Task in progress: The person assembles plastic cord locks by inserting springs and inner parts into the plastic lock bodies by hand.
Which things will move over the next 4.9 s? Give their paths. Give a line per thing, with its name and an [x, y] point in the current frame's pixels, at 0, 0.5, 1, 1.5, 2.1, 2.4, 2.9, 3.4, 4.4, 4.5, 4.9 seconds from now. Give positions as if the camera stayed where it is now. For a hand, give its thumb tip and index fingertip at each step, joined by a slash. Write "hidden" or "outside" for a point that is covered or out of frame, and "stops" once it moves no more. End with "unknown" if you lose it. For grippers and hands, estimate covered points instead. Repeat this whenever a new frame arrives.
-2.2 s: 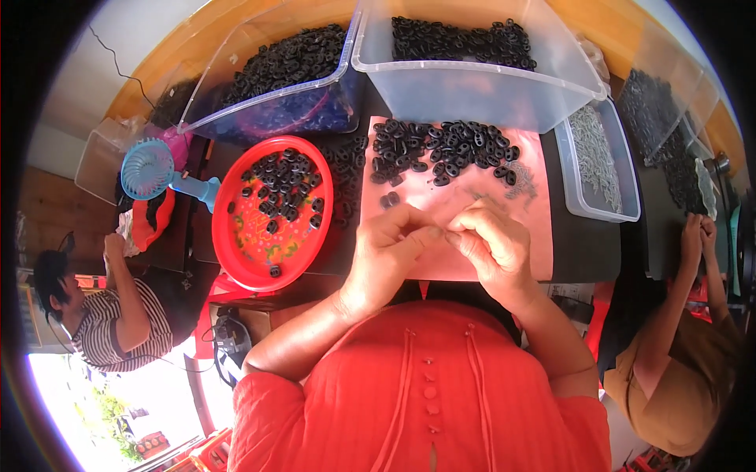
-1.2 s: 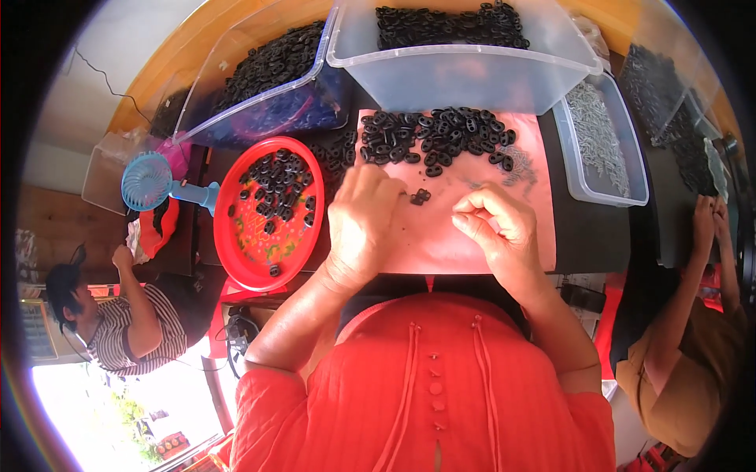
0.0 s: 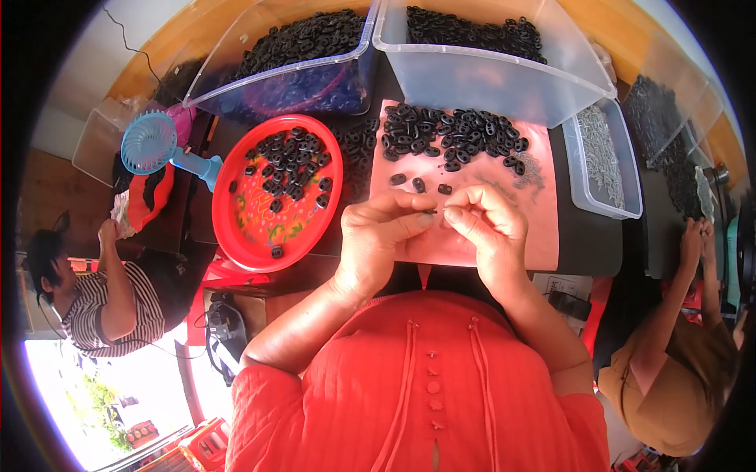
small black cord lock plunger: [430, 212] [431, 209] [428, 210] [426, 215] [423, 215] [422, 219] [420, 214] [422, 215] [424, 218] [423, 218] [415, 213]
small metal spring: [441, 211] hidden hidden hidden hidden hidden hidden hidden hidden [433, 217] [425, 212]
left hand: [424, 212]/[428, 201] [426, 211]/[426, 199] [426, 214]/[427, 212] [417, 213]/[420, 211] [420, 220]/[420, 219] [419, 223]/[419, 223] [416, 217]/[417, 220] [419, 223]/[418, 224] [423, 226]/[418, 228] [422, 223]/[417, 225] [413, 217]/[414, 217]
right hand: [447, 212]/[453, 212] [442, 210]/[445, 209] [444, 209]/[444, 205] [440, 213]/[444, 211] [438, 215]/[444, 211] [434, 217]/[441, 215] [443, 213]/[450, 205] [434, 212]/[439, 206] [430, 212]/[440, 214] [440, 188]/[449, 196] [431, 181]/[439, 174]

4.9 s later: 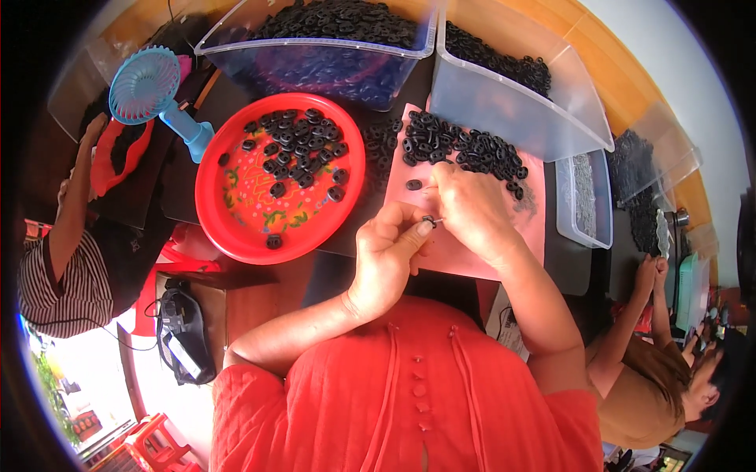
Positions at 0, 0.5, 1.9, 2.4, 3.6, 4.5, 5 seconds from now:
small black cord lock plunger: [428, 221] [423, 214] hidden [422, 211] [432, 238] hidden hidden
black oval cord lock body: [433, 192] [434, 191] [439, 200] [433, 210] [435, 233] [386, 211] [436, 229]
right hand: [437, 191]/[447, 186] [444, 201]/[448, 194] [441, 201]/[446, 208] [435, 210]/[442, 217] [444, 224]/[443, 233] [461, 218]/[456, 224] [431, 240]/[444, 218]

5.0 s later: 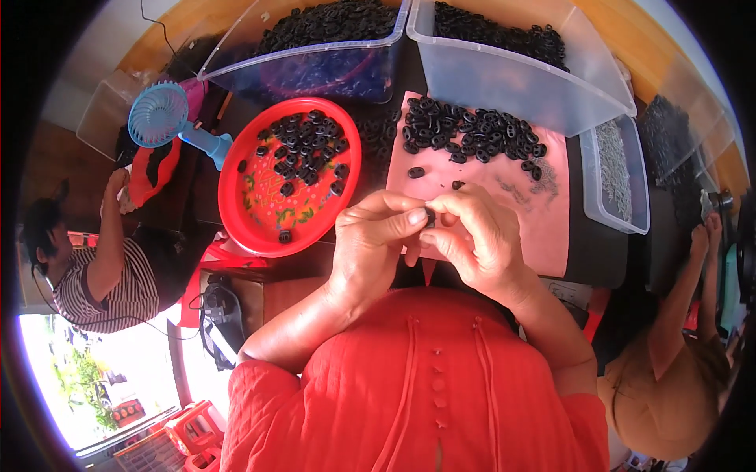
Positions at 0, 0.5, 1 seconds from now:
black oval cord lock body: [429, 217] [432, 223] [437, 233]
left hand: [417, 210]/[422, 206] [414, 210]/[427, 215] [423, 223]/[429, 233]
right hand: [430, 228]/[437, 205] [429, 237]/[433, 210] [431, 245]/[435, 220]

